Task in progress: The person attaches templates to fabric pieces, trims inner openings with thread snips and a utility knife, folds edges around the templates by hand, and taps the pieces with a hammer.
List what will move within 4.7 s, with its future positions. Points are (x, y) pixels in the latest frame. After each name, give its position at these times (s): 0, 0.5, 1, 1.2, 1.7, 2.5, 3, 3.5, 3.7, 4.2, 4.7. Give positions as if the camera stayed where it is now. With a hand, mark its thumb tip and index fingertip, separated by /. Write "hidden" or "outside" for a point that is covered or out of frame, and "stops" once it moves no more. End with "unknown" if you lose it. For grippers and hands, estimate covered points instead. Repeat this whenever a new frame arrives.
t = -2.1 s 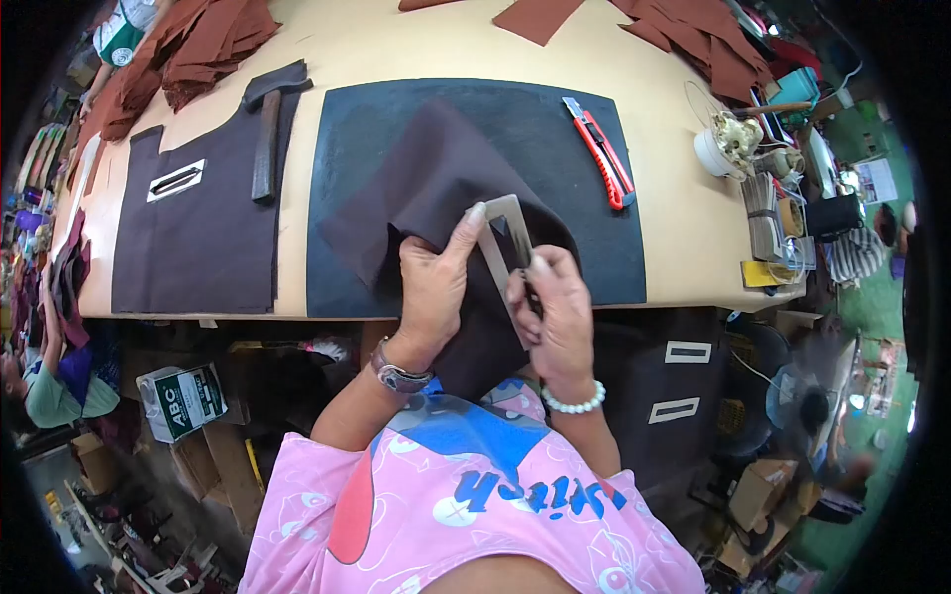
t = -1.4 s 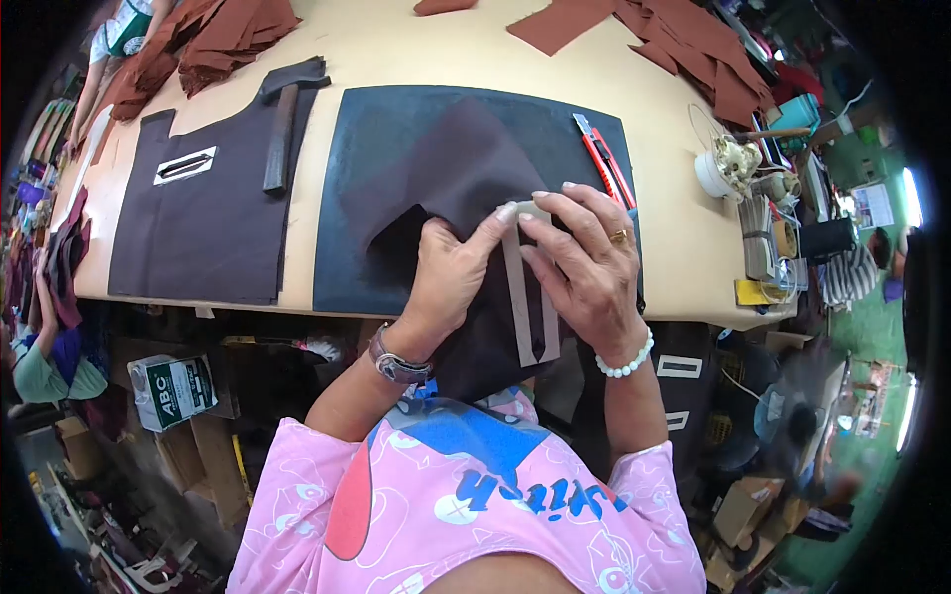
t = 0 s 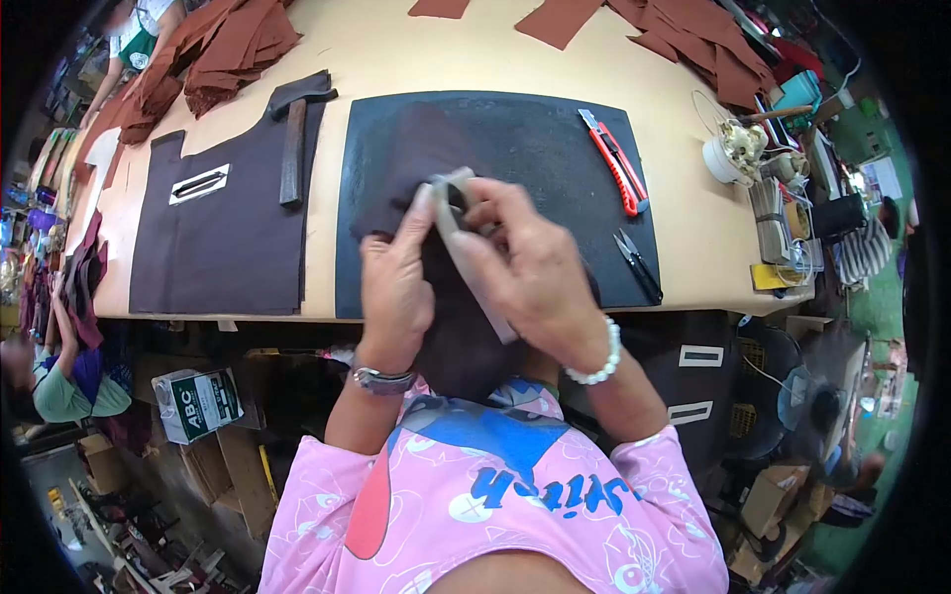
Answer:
dark brown fabric panel with slot templates: (446, 260) (336, 276) (413, 222) (418, 214) (431, 211) (420, 214) (413, 220) (398, 220) (389, 222) (348, 189) (428, 87)
left hand: (424, 196)/(430, 181) (334, 224)/(341, 202) (505, 260)/(508, 234) (503, 256)/(503, 244) (489, 264)/(498, 248) (477, 263)/(475, 252) (424, 266)/(416, 253) (401, 270)/(387, 250) (402, 272)/(392, 259) (420, 251)/(359, 194) (416, 137)/(423, 69)
right hand: (466, 236)/(470, 195) (512, 252)/(490, 181) (537, 253)/(516, 213) (539, 255)/(528, 215) (554, 257)/(555, 223) (489, 247)/(498, 186) (437, 253)/(440, 188) (419, 256)/(416, 194) (388, 227)/(395, 164) (317, 124)/(322, 125) (607, 50)/(604, 33)

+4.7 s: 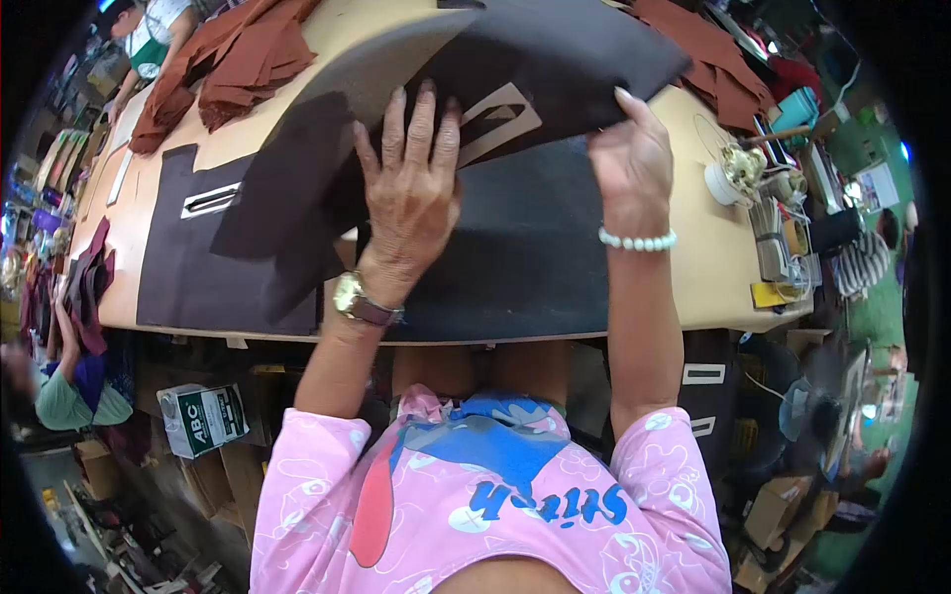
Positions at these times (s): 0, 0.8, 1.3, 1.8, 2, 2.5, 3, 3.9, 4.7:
dark brown fabric panel with slot templates: (453, 119) (512, 231) (512, 229) (513, 230) (511, 230) (506, 234) (500, 235) (498, 228) (287, 144)
left hand: (441, 167)/(451, 102) (513, 291)/(505, 271) (506, 292)/(511, 282) (504, 292)/(509, 282) (462, 290)/(461, 279) (438, 288)/(435, 276) (418, 287)/(409, 269) (445, 165)/(447, 145) (190, 116)/(188, 113)
right hand: (621, 87)/(617, 69) (555, 293)/(555, 274) (552, 305)/(548, 283) (520, 280)/(532, 240) (547, 281)/(567, 237) (526, 281)/(546, 235) (483, 276)/(505, 228) (477, 172)/(493, 138) (430, 38)/(428, 37)

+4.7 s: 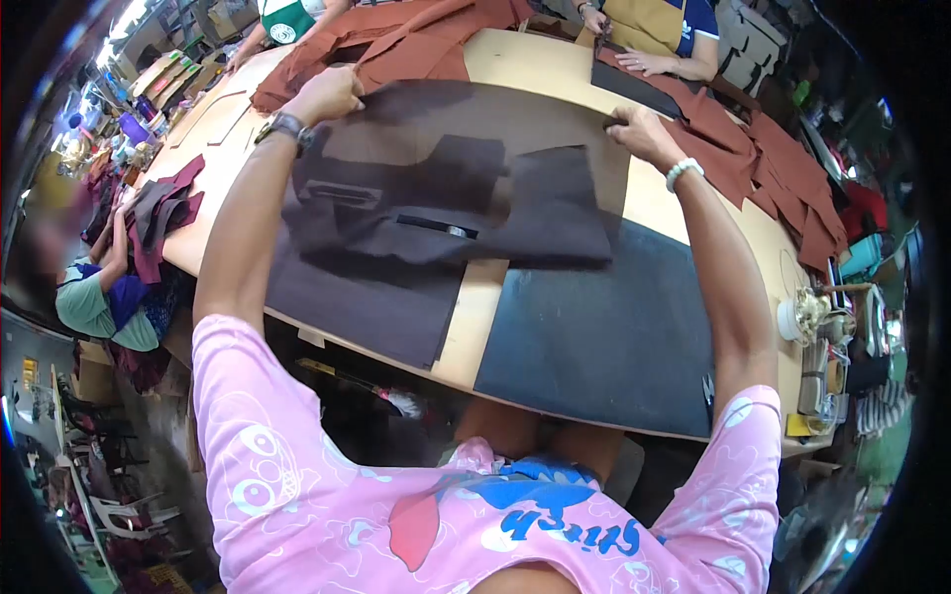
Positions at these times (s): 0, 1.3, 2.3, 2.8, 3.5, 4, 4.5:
dark brown fabric panel with slot templates: (453, 178) (346, 233) (338, 248) (336, 250) (342, 244) stops
claw hammer with dark handle: (469, 199) (469, 199) (469, 199) (469, 199) (469, 199) (470, 189) (492, 167)
left hand: (357, 104)/(354, 99) (245, 255)/(231, 234) (241, 264)/(227, 248) (330, 205)/(317, 185) (388, 179)/(349, 168) unknown
right hand: (611, 132)/(605, 128) (419, 310)/(409, 295) (403, 339)/(397, 330) (392, 359)/(394, 334) (435, 190)/(444, 171) (460, 209)/(487, 171) (478, 182)/(503, 161)

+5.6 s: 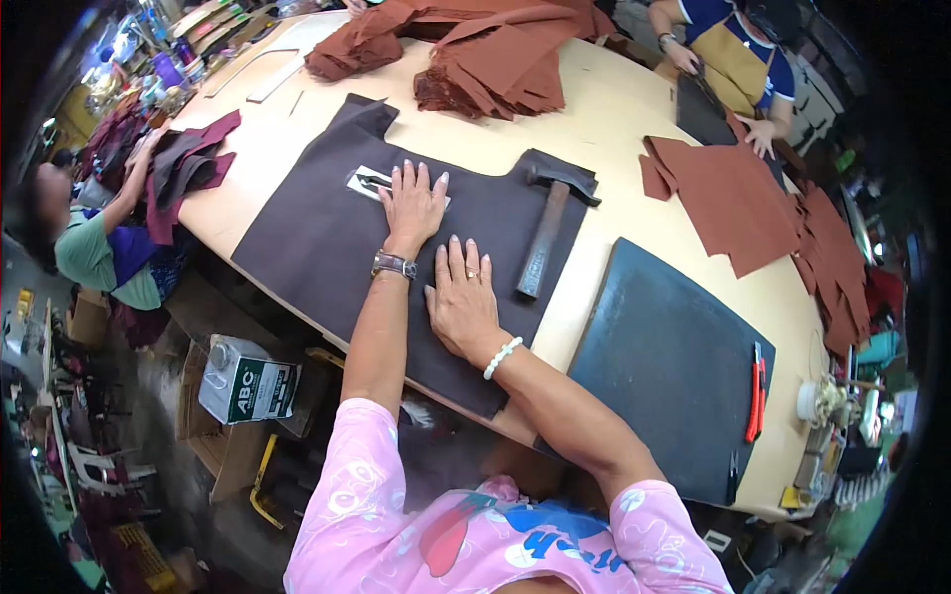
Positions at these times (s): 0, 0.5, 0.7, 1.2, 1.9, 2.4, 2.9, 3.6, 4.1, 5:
dark brown fabric panel with slot templates: hidden hidden hidden hidden (687, 572) (687, 572) (687, 572) (687, 583) outside (680, 435)
left hand: (444, 182)/(417, 166) (401, 129)/(377, 122) (396, 113)/(361, 101) (365, 145)/(343, 133) (424, 141)/(393, 103) (694, 475)/(723, 436) (701, 555)/(716, 551) (691, 542)/(697, 538) outside/(686, 583) (724, 279)/(761, 262)

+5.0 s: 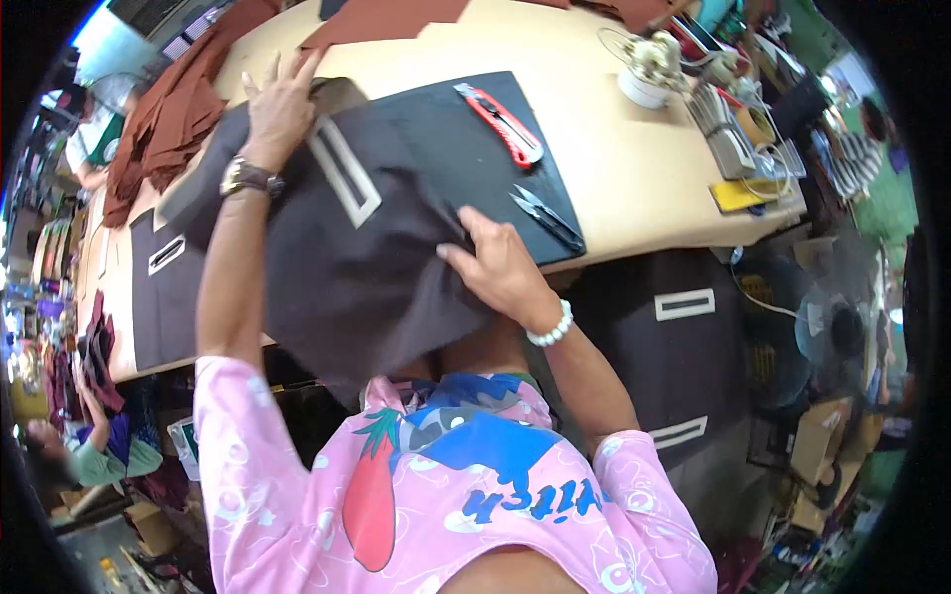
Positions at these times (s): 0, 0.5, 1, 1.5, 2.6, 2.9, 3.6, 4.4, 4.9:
dark brown fabric panel with slot templates: (357, 230) (330, 208) (349, 196) (355, 208) (323, 225) (336, 214) (304, 221) (290, 223) (290, 223)
black thread snips: (547, 218) (507, 209) (632, 214) (434, 247) (483, 200) (483, 200) (483, 200) hidden hidden
red utility knife: (502, 125) (502, 125) (502, 125) (502, 125) (491, 122) (477, 109) (359, 180) (332, 156) (346, 163)
left hand: (303, 95)/(312, 51) (387, 255)/(349, 212) (479, 282)/(467, 229) (508, 285)/(501, 233) (337, 187)/(322, 170) (330, 105)/(324, 94) (336, 158)/(333, 113) stops
right hand: (445, 250)/(473, 239) (459, 217)/(475, 184) (628, 222)/(631, 219) (455, 265)/(454, 239) (508, 122)/(522, 105) (481, 130)/(497, 101) (379, 198)/(356, 160) (346, 155)/(340, 148) (356, 164)/(341, 153)

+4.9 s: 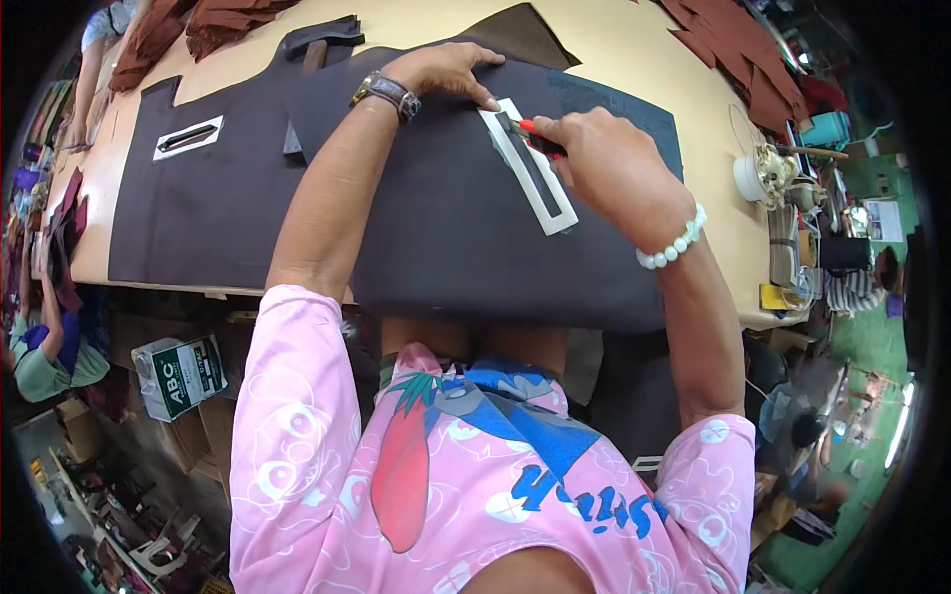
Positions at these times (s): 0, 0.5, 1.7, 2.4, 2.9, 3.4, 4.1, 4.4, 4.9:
dark brown fabric panel with slot templates: (483, 193) (483, 193) (523, 203) (508, 231) (559, 216) (561, 225) (583, 234) (587, 243) (593, 242)
black thread snips: hidden hidden (658, 266) (560, 249) (574, 249) (574, 255) (576, 283) (582, 284) (638, 321)
red utility knife: (544, 141) (573, 206) (667, 161) stops
left hand: (497, 114)/(496, 57) (496, 110)/(496, 57) (432, 95)/(416, 118) (509, 173)/(484, 176) (544, 192)/(532, 189) (554, 210)/(549, 205) (559, 224)/(562, 223) (568, 233)/(570, 238) (568, 229)/(572, 226)
right hand: (563, 152)/(539, 125) (610, 237)/(583, 192) (657, 277)/(675, 254) (564, 230)/(541, 206) (586, 233)/(576, 222) (582, 235)/(576, 223) (598, 268)/(587, 266) (600, 271)/(595, 267) (607, 306)/(632, 266)

